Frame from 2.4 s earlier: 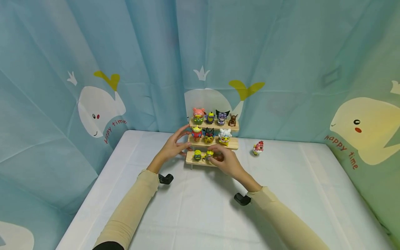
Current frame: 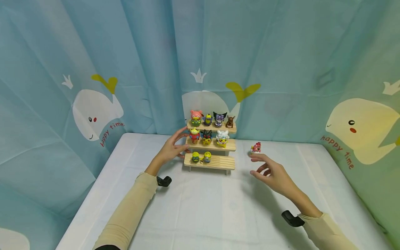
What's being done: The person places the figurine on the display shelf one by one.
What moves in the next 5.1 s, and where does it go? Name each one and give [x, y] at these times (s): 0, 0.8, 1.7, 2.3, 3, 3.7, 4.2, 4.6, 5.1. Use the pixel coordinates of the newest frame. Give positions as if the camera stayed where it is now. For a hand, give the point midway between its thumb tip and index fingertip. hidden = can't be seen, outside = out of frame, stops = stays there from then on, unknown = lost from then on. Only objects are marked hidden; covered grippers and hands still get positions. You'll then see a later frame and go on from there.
pink bear figurine: [256, 149] [256, 149] [256, 149] [256, 149] [256, 148] [257, 153] [259, 159] stops
right hand: [258, 165] [271, 161] [266, 147] [265, 147] [264, 147] [263, 150] [266, 157] stops

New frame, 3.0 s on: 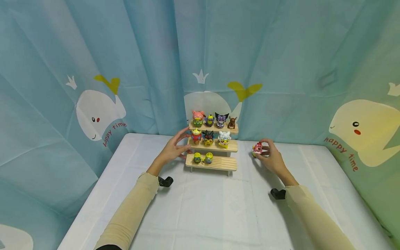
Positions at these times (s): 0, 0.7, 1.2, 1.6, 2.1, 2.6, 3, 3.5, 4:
pink bear figurine: [258, 149] [258, 154] [260, 160] [260, 163] [258, 161] [245, 155] [232, 155] [222, 155] [223, 156]
right hand: [266, 148] [265, 151] [268, 158] [269, 161] [266, 160] [254, 154] [240, 153] [231, 154] [231, 156]

